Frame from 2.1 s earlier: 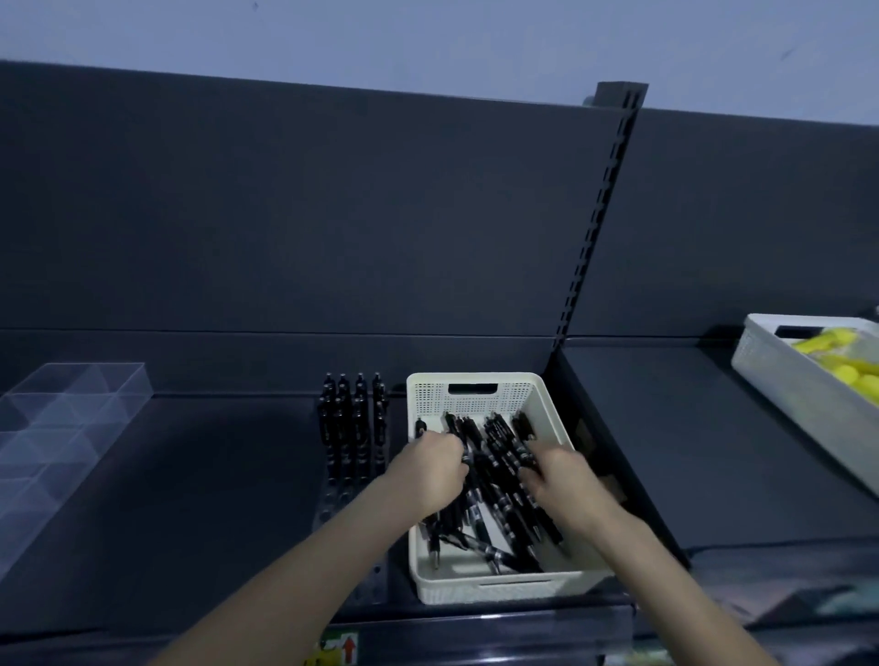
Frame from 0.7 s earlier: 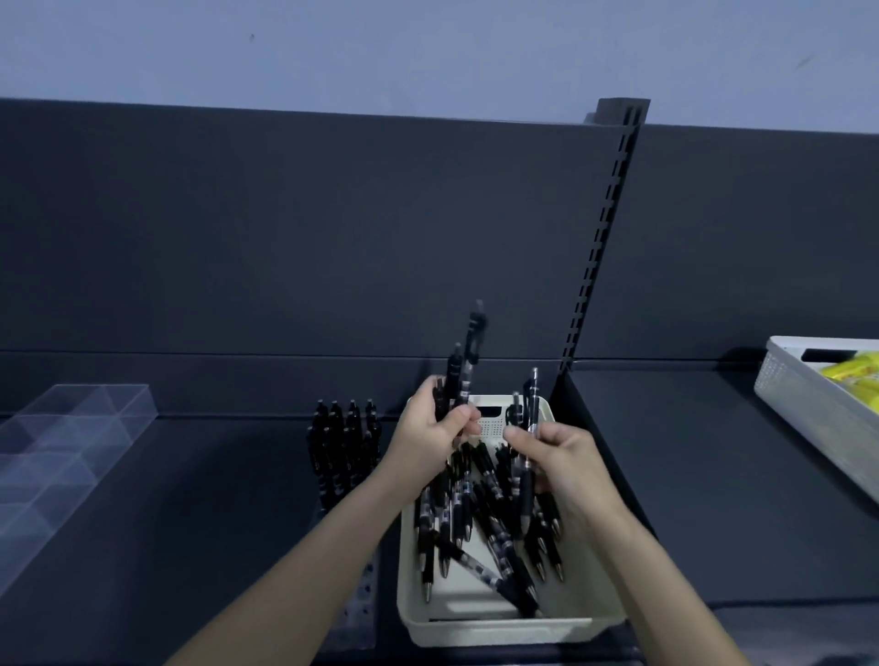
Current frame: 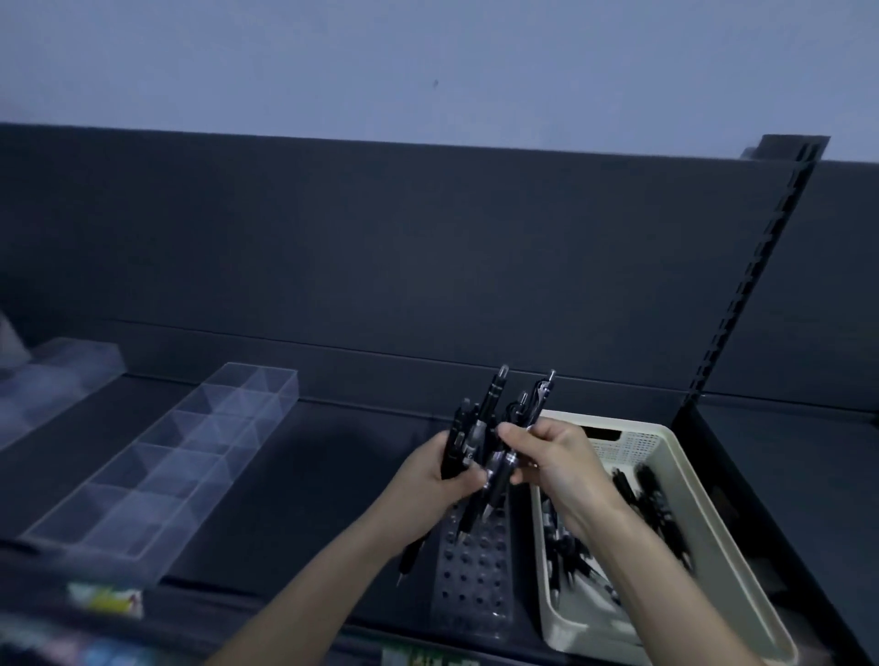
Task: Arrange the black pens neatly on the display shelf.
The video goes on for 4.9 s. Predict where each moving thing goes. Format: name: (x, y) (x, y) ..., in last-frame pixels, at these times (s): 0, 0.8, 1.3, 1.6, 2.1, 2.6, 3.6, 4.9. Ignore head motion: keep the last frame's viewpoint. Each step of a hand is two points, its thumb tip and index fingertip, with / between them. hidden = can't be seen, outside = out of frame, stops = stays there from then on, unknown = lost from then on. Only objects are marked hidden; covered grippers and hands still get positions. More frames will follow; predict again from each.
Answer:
bunch of black pens: (459, 453) (390, 473) (383, 476) (375, 474) (393, 475) (427, 480) (383, 483) (401, 489)
black pen: (522, 437) (494, 456) (466, 469) (461, 471) (449, 470) hidden hidden hidden
left hand: (491, 468)/(491, 455) (409, 480)/(411, 479) (394, 485)/(399, 479) (386, 486)/(390, 481) (407, 484)/(414, 476) (451, 497)/(460, 479) (414, 492)/(397, 489) (419, 485)/(432, 487)
right hand: (493, 427)/(490, 440) (485, 451)/(490, 464) (463, 463)/(475, 479) (453, 480)/(463, 496) (453, 465)/(454, 474) (463, 464)/(463, 481) (469, 470)/(480, 497) (482, 473)/(499, 487)

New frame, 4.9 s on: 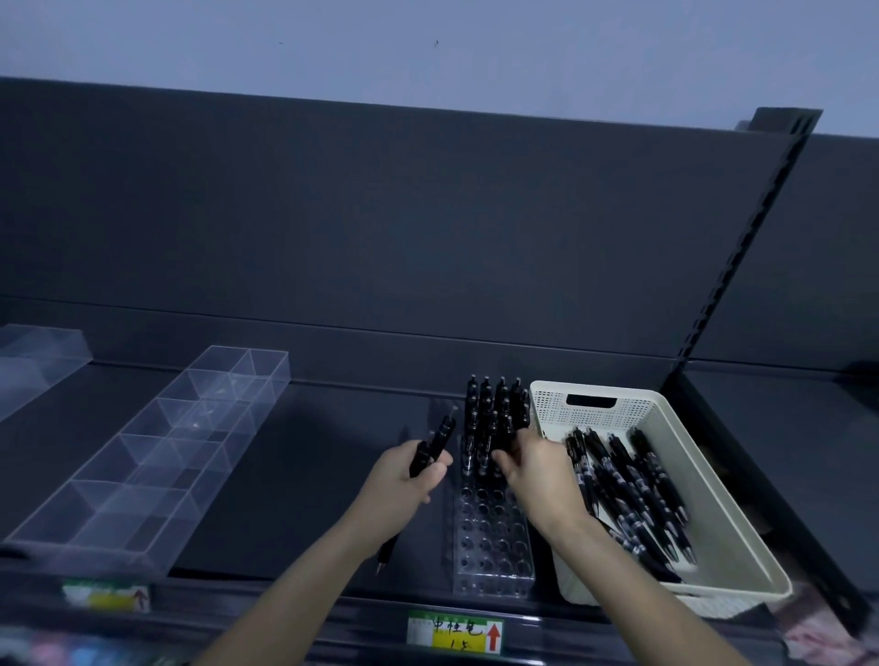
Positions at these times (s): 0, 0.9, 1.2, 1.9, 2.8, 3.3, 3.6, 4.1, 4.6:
bunch of black pens: (423, 464) (451, 463) (439, 466) (445, 471) (477, 461) (479, 460) hidden hidden hidden
black pen: hidden (560, 427) (544, 431) (520, 447) hidden hidden hidden hidden hidden
left hand: (440, 459)/(454, 460) (480, 450)/(487, 453) (444, 467)/(458, 473) (446, 475)/(457, 468) (479, 554)/(471, 510) (485, 530)/(475, 517) (572, 486)/(573, 482) (574, 486)/(564, 442) (596, 493)/(607, 495)
right hand: (496, 444)/(515, 457) (564, 411)/(564, 428) (543, 419)/(555, 433) (521, 432)/(530, 423) (472, 438)/(485, 434) (493, 451)/(502, 437) (636, 465)/(636, 458) (647, 497)/(658, 508) (643, 502)/(632, 493)

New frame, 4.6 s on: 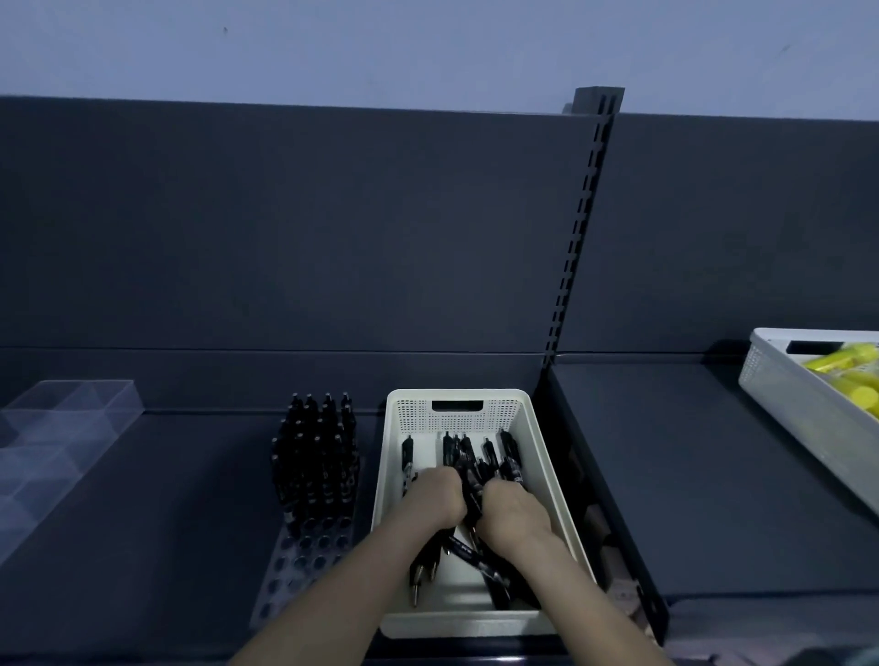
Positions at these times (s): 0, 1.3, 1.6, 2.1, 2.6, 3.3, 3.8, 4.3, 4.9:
bunch of black pens: (439, 515) (347, 419) (271, 432) (197, 486) (195, 506) (209, 488) (241, 479) (198, 497) (216, 504)
black pen: hidden (393, 423) (327, 422) (319, 453) (317, 489) (318, 487) hidden hidden hidden
black pen: hidden hidden hidden hidden hidden hidden (272, 521) (322, 483) (317, 491)
left hand: (449, 505)/(452, 508) (386, 432)/(364, 450) (314, 429)/(295, 447) (227, 477)/(220, 482) (220, 510)/(217, 505) (242, 506)/(239, 493) (279, 503)/(269, 515) (219, 492)/(209, 513) (240, 505)/(240, 512)
right hand: (493, 511)/(491, 500) (372, 458)/(372, 463) (309, 442)/(307, 449) (307, 467)/(298, 481) (305, 499)/(317, 500) (310, 507)/(323, 512) (282, 473)/(289, 501) (316, 474)/(330, 477) (315, 474)/(330, 460)

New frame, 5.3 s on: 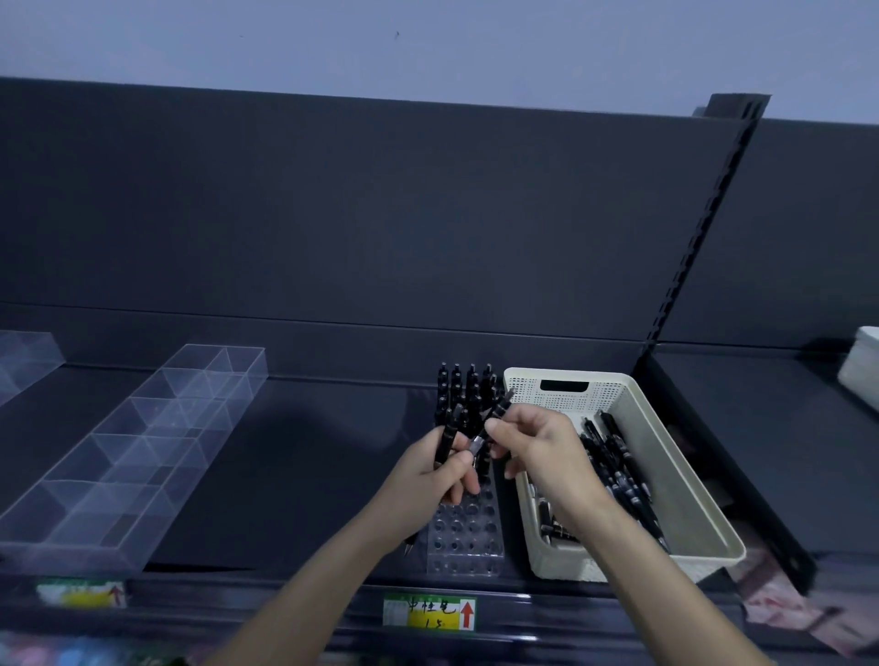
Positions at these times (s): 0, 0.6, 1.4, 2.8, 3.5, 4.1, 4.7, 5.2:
bunch of black pens: (444, 450) (414, 447) (421, 480) hidden hidden hidden hidden hidden
black pen: (483, 434) (516, 421) (486, 449) hidden hidden hidden hidden hidden
bunch of black pens: hidden hidden hidden hidden (548, 475) (574, 440) (496, 432) (380, 462)
pair of black pens: hidden hidden hidden hidden hidden (632, 435) (541, 425) (464, 440)
left hand: (466, 449)/(477, 457) (419, 453)/(426, 468) (432, 479)/(438, 464) (489, 499)/(478, 516) (550, 470)/(528, 436) (582, 423)/(571, 423) (531, 424)/(529, 425) (410, 442)/(411, 446)
right hand: (484, 423)/(494, 441) (511, 412)/(530, 425) (471, 437)/(477, 434) (513, 446)/(518, 437) (601, 472)/(612, 465) (623, 446)/(630, 460) (534, 446)/(533, 467) (444, 479)/(443, 455)

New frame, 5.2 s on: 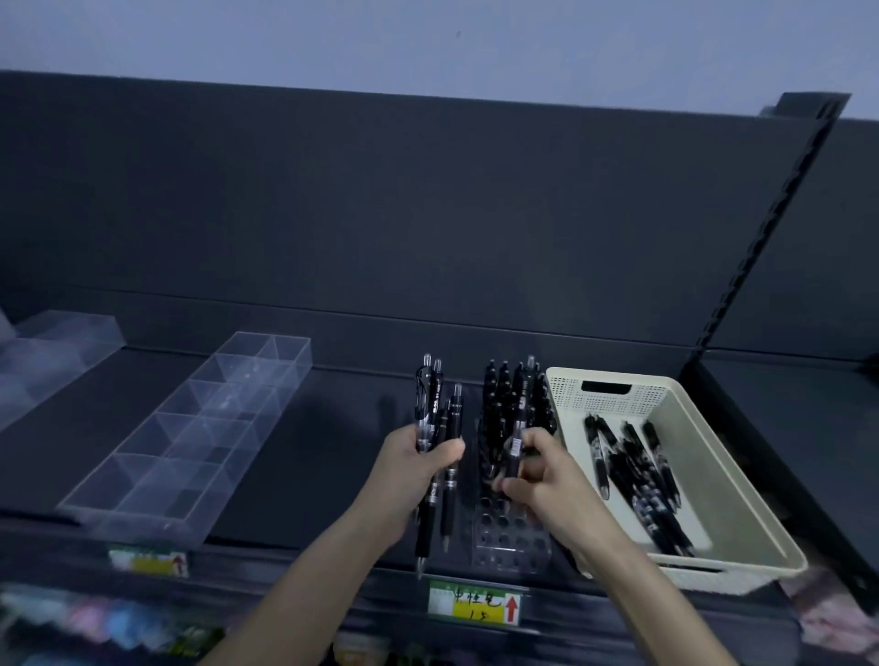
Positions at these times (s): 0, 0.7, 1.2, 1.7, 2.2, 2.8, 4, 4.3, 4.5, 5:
bunch of black pens: (435, 453) (435, 468) (441, 479) (464, 483) (437, 478) (435, 472) (450, 465) (437, 476) (445, 476) (458, 483)
pair of black pens: (518, 437) (531, 441) (513, 461) hidden hidden hidden hidden hidden hidden hidden
black pen: hidden hidden hidden (487, 488) (544, 435) (523, 457) hidden hidden hidden hidden
black pen: hidden hidden hidden hidden hidden hidden (570, 445) (546, 453) (543, 458) hidden
left hand: (465, 436)/(466, 440) (460, 457)/(448, 472) (465, 464)/(468, 469) (494, 471)/(502, 476) (463, 451)/(476, 464) (460, 466)/(458, 477) (466, 469)/(459, 482) (449, 481)/(459, 487) (456, 479)/(471, 482) (479, 481)/(494, 485)
right hand: (497, 475)/(497, 450) (518, 452)/(529, 459) (504, 472)/(506, 484) (491, 445)/(498, 471) (542, 422)/(559, 433) (516, 454)/(529, 453) (577, 427)/(582, 441) (543, 440)/(554, 439) (540, 444)/(553, 435) (500, 451)/(503, 467)

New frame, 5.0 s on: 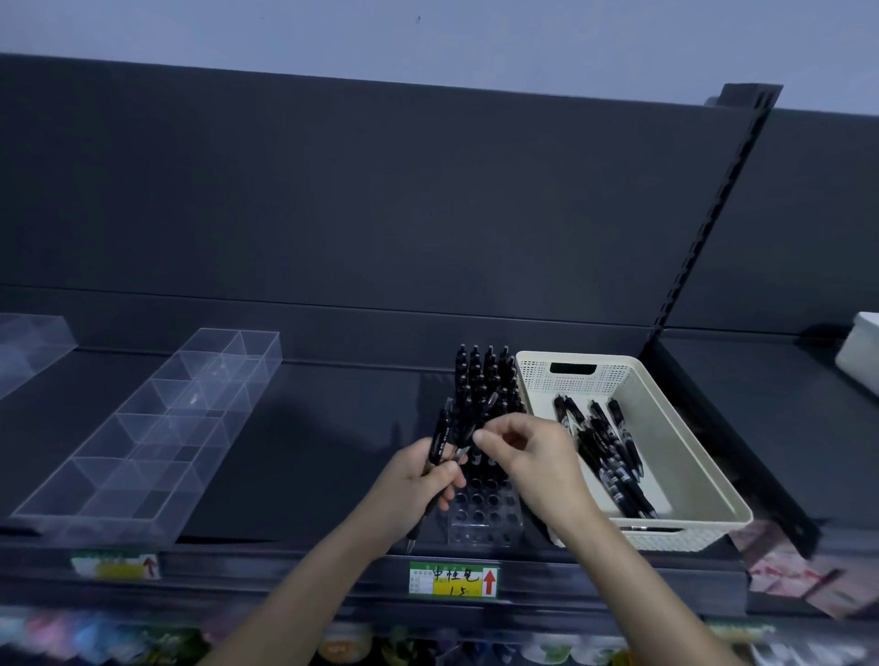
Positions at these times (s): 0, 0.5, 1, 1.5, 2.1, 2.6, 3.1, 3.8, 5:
bunch of black pens: (434, 464) (401, 458) (409, 457) (410, 465) (489, 479) (486, 460) (487, 448) hidden hidden
black pen: (475, 431) (502, 427) (473, 443) (468, 452) hidden hidden hidden hidden hidden
bunch of black pens: hidden hidden hidden hidden hidden hidden hidden (607, 448) (591, 428)
bunch of black pens: hidden hidden hidden hidden hidden hidden hidden (642, 457) (648, 426)
left hand: (455, 461)/(469, 463) (418, 452)/(432, 446) (404, 472)/(408, 479) (414, 476)/(421, 473) (462, 487)/(472, 473) (464, 507)/(465, 483) (465, 500)/(470, 482) (610, 455)/(591, 464) (599, 415)/(602, 418)
right hand: (473, 430)/(477, 445) (502, 419)/(506, 434) (464, 440)/(477, 459) (459, 449)/(470, 462) (489, 451)/(501, 473) (477, 443)/(493, 455) (482, 450)/(493, 431) (656, 459)/(647, 447) (626, 425)/(631, 431)

